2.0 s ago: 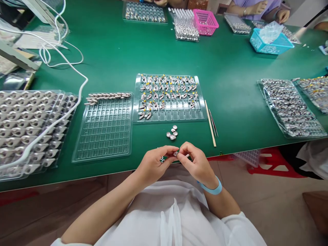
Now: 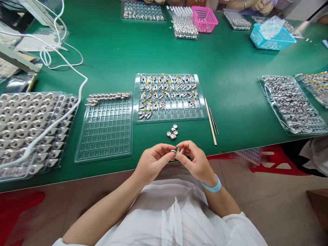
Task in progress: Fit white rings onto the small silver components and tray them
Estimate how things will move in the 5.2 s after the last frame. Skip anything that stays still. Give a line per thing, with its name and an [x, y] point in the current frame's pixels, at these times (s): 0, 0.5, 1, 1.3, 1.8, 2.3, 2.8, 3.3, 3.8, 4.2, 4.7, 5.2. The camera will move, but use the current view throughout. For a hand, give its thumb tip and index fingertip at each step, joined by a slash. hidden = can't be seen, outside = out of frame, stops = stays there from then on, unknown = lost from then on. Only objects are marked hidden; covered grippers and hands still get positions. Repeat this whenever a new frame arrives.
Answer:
small silver component: [176, 152] [178, 154] [177, 155] [180, 153] [180, 155] [181, 154] [182, 161] [180, 158] [180, 159] [180, 155] [179, 153] [179, 152]
left hand: [175, 154]/[175, 150] [177, 153]/[177, 153] [175, 156]/[176, 156] [178, 154]/[180, 152] [176, 154]/[177, 154] [177, 157]/[178, 154] [181, 164]/[183, 157] [178, 160]/[182, 154] [179, 161]/[184, 153] [180, 157]/[182, 149] [179, 152]/[181, 149] [179, 155]/[182, 147]
right hand: [178, 155]/[177, 149] [181, 156]/[180, 152] [182, 157]/[180, 153] [185, 153]/[184, 151] [186, 156]/[184, 155] [188, 160]/[185, 156] [185, 162]/[186, 161] [191, 159]/[189, 151] [185, 159]/[183, 158] [185, 159]/[183, 158] [183, 160]/[180, 157] [185, 156]/[179, 153]

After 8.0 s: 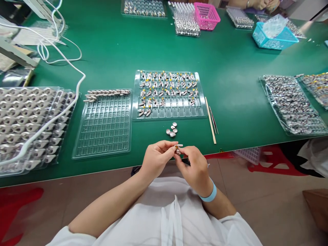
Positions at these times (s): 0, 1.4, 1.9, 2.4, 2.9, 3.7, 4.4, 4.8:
small silver component: [178, 149] [178, 154] [178, 154] [179, 155] [180, 155] [179, 156] [177, 157] [176, 159]
left hand: [179, 147]/[179, 145] [177, 155]/[181, 153] [177, 157]/[186, 151] [178, 155]/[183, 151] [179, 156]/[179, 154] [180, 157]/[178, 154] [179, 156]/[179, 155] [177, 156]/[178, 156]

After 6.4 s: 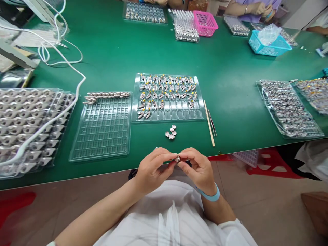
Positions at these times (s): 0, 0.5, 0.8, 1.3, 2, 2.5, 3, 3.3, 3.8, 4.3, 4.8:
small silver component: [178, 159] [178, 159] [178, 160] [178, 160] [176, 157] [176, 157] [175, 155] [174, 155] [177, 153] [178, 157] [178, 158]
left hand: [174, 161]/[180, 158] [173, 162]/[178, 159] [174, 163]/[178, 157] [177, 161]/[178, 158] [173, 159]/[174, 157] [174, 158]/[174, 156] [173, 157]/[172, 155] [173, 156]/[172, 155] [175, 156]/[177, 152] [176, 160]/[177, 155] [176, 160]/[177, 159]
right hand: [180, 164]/[179, 158] [179, 164]/[178, 159] [180, 163]/[179, 158] [181, 164]/[181, 160] [178, 164]/[176, 158] [177, 163]/[177, 158] [176, 161]/[176, 157] [175, 162]/[175, 156] [179, 158]/[178, 154] stops

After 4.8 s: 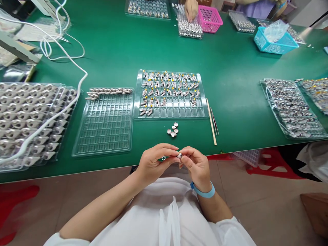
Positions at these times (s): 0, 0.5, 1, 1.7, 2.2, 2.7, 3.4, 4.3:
right hand: [183, 157]/[180, 154] [182, 158]/[179, 154] [181, 159]/[178, 155] [180, 160]/[176, 153] [180, 159]/[177, 156] [178, 162]/[177, 155] [179, 162]/[175, 155] [177, 159]/[175, 154]

